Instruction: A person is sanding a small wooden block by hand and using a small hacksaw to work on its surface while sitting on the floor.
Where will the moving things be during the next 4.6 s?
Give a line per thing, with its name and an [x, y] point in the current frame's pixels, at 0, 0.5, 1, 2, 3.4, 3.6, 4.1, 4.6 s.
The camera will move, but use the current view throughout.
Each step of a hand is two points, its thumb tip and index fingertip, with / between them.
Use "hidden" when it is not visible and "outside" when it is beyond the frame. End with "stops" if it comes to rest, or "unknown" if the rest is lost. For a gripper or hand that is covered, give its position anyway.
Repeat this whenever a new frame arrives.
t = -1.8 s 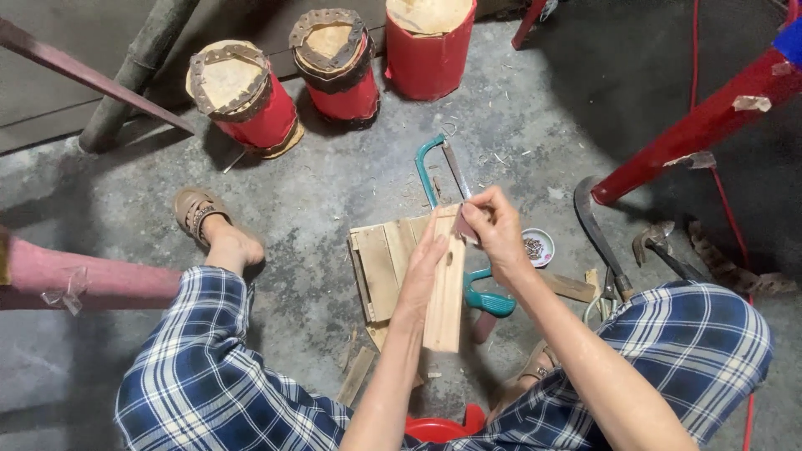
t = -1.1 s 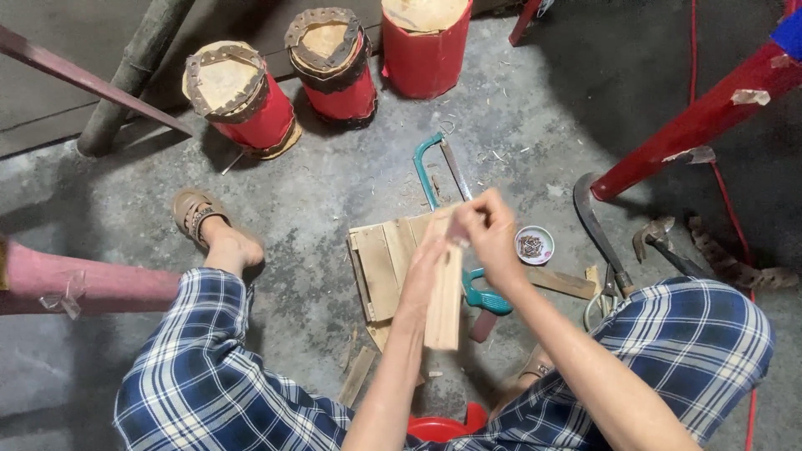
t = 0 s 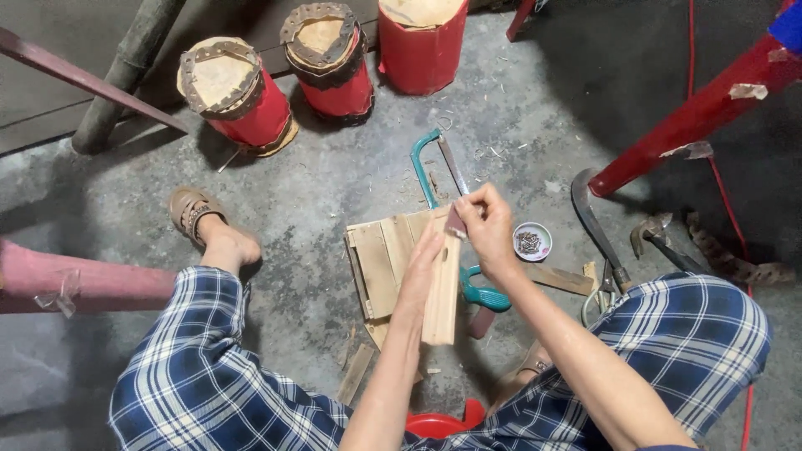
small pale wooden block: [444, 276] [433, 271] [443, 278] [434, 270] [425, 297] [427, 297] [428, 279] [424, 277]
folded maroon sandpaper piece: [456, 222] [445, 240] [459, 215] [450, 227] [443, 231] [453, 222] [447, 233] [443, 237]
left hand: [442, 235]/[430, 216] [429, 230]/[422, 209] [443, 236]/[433, 212] [440, 228]/[426, 210] [424, 213]/[461, 242] [421, 224]/[449, 224] [440, 234]/[413, 211] [435, 236]/[409, 204]
right hand: [461, 198]/[464, 203] [446, 220]/[449, 224] [464, 195]/[466, 200] [458, 214]/[456, 220] [441, 211]/[445, 213] [456, 201]/[459, 201] [443, 214]/[442, 213] [436, 232]/[436, 209]

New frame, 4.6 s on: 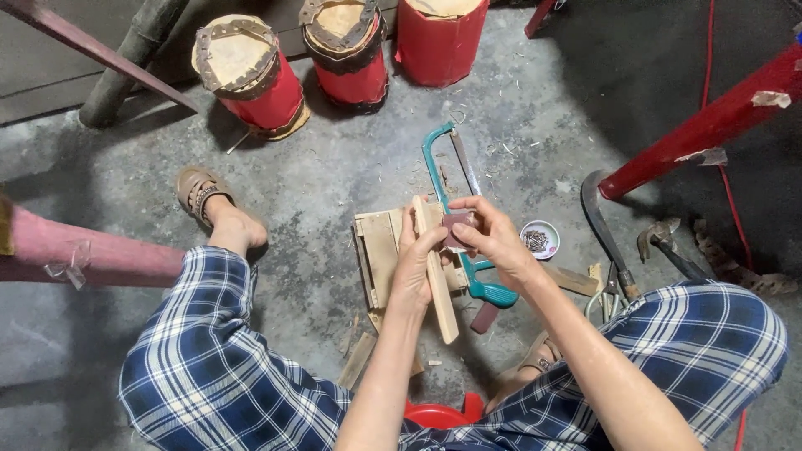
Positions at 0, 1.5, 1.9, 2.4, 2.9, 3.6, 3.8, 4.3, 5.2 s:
small pale wooden block: [435, 271] [447, 277] [452, 280] [451, 281] [439, 274] [441, 279] [442, 277] [432, 271] [446, 281]
folded maroon sandpaper piece: [456, 231] [456, 232] [462, 225] [462, 222] [443, 236] [457, 214] [457, 213] [431, 261] [501, 195]
left hand: [449, 229]/[424, 196] [441, 218]/[463, 227] [449, 220]/[473, 236] [451, 219]/[467, 236] [440, 219]/[451, 235] [451, 219]/[464, 238] [448, 218]/[460, 236] [431, 220]/[443, 229] [451, 225]/[477, 231]
right hand: [450, 225]/[450, 202] [454, 225]/[452, 202] [464, 211]/[459, 205] [465, 205]/[459, 205] [450, 223]/[456, 219] [462, 203]/[470, 200] [461, 204]/[470, 200] [429, 247]/[439, 244] [508, 182]/[518, 178]

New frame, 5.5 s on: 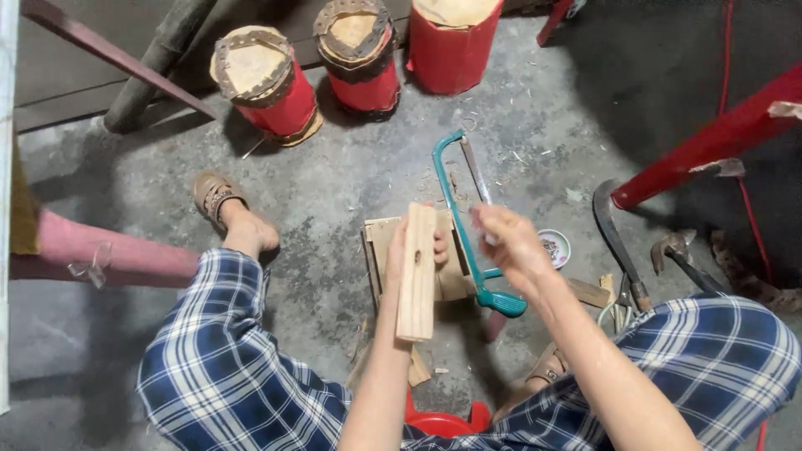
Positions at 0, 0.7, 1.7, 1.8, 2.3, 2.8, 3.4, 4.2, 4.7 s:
small pale wooden block: [419, 271] [465, 237] [457, 246] [468, 252] [457, 246] [452, 243] [471, 253] [464, 262] [458, 258]
folded maroon sandpaper piece: [480, 222] [521, 215] [472, 246] [488, 220] [474, 240] [468, 249] [489, 219] [482, 219] [469, 228]
left hand: [407, 209]/[432, 206] [412, 211]/[447, 218] [457, 229]/[450, 208] [468, 232]/[462, 210] [453, 232]/[452, 219] [452, 227]/[444, 214] [466, 233]/[484, 223] [457, 228]/[481, 252] [450, 227]/[474, 245]
right hand: [479, 214]/[480, 205] [516, 201]/[520, 199] [469, 227]/[479, 224] [490, 204]/[497, 203] [468, 223]/[482, 218] [459, 234]/[471, 230] [490, 200]/[500, 195] [485, 205]/[495, 203] [466, 215]/[476, 210]

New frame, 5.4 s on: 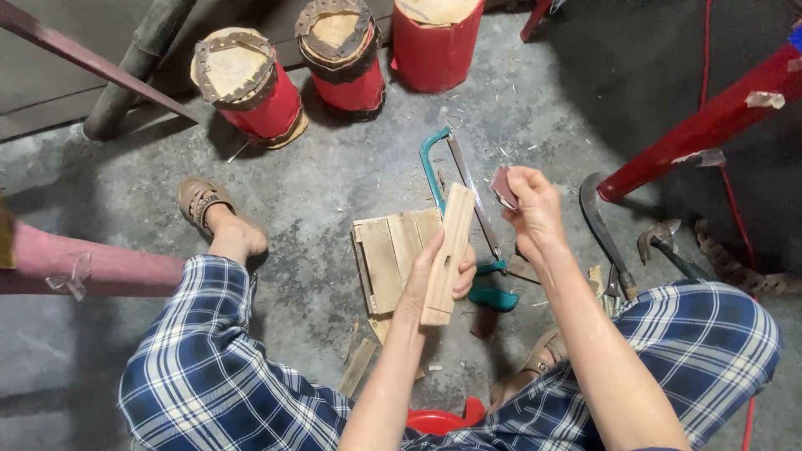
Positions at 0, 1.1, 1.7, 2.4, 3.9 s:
small pale wooden block: [447, 256] [450, 237] [449, 273] [444, 270] [440, 274]
folded maroon sandpaper piece: [504, 188] [475, 222] [472, 213] [469, 216] [465, 231]
left hand: [434, 220]/[464, 250] [459, 240]/[445, 199] [448, 228]/[452, 202] [445, 226]/[460, 208] [441, 228]/[467, 234]
right hand: [509, 169]/[512, 173] [472, 204]/[461, 187] [465, 195]/[465, 183] [469, 202]/[471, 206] [459, 208]/[461, 217]

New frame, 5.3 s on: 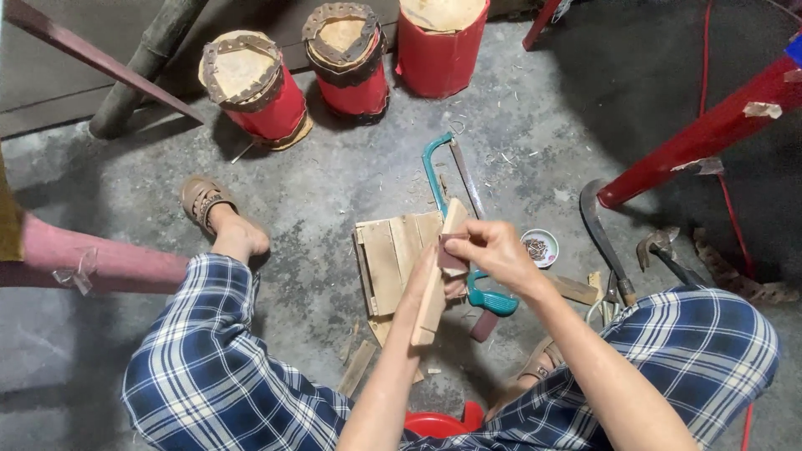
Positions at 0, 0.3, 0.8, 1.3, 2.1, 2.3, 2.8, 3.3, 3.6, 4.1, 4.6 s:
folded maroon sandpaper piece: [451, 253] [448, 257] [461, 241] [467, 220] [475, 212] [470, 217] [484, 205] [483, 201] [472, 219] [455, 233] [451, 238]
left hand: [440, 231]/[455, 242] [440, 233]/[451, 250] [441, 231]/[458, 238] [439, 220]/[456, 269] [450, 227]/[466, 242] [446, 230]/[465, 240] [441, 228]/[464, 250] [412, 221]/[443, 228] [413, 218]/[443, 229] [410, 215]/[441, 240] [433, 226]/[448, 224]
right hand: [443, 246]/[447, 249] [440, 250]/[444, 254] [455, 224]/[455, 229] [467, 210]/[469, 218] [476, 201]/[473, 210] [468, 205]/[468, 214] [478, 197]/[480, 208] [488, 193]/[487, 199] [471, 210]/[473, 212] [453, 224]/[453, 224] [454, 226]/[456, 223]

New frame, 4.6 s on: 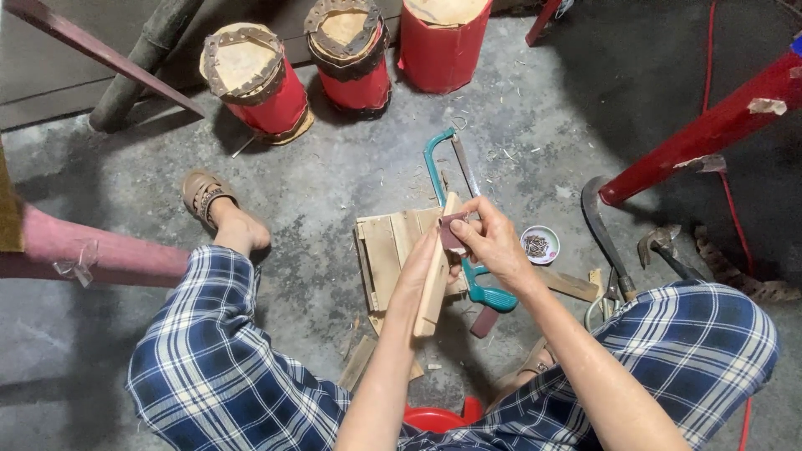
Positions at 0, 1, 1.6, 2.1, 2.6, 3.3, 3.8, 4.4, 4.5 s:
small pale wooden block: [436, 266] [425, 262] [425, 259] [423, 255] [428, 257] [429, 258] [428, 253] [426, 253] [434, 257]
folded maroon sandpaper piece: [452, 233] [443, 242] [430, 258] [419, 289] [424, 273] [429, 262] [419, 296] [414, 295] [428, 252]
left hand: [435, 222]/[450, 220] [420, 218]/[452, 219] [419, 213]/[447, 230] [422, 228]/[434, 218] [426, 233]/[424, 218] [424, 224]/[430, 217] [409, 210]/[442, 223] [409, 213]/[444, 232] [425, 223]/[441, 217]
right hand: [456, 221]/[458, 218] [441, 234]/[446, 223] [429, 248]/[437, 238] [415, 279]/[420, 267] [418, 261]/[425, 255] [421, 250]/[428, 244] [411, 285]/[416, 272] [411, 287]/[419, 273] [423, 240]/[432, 233]

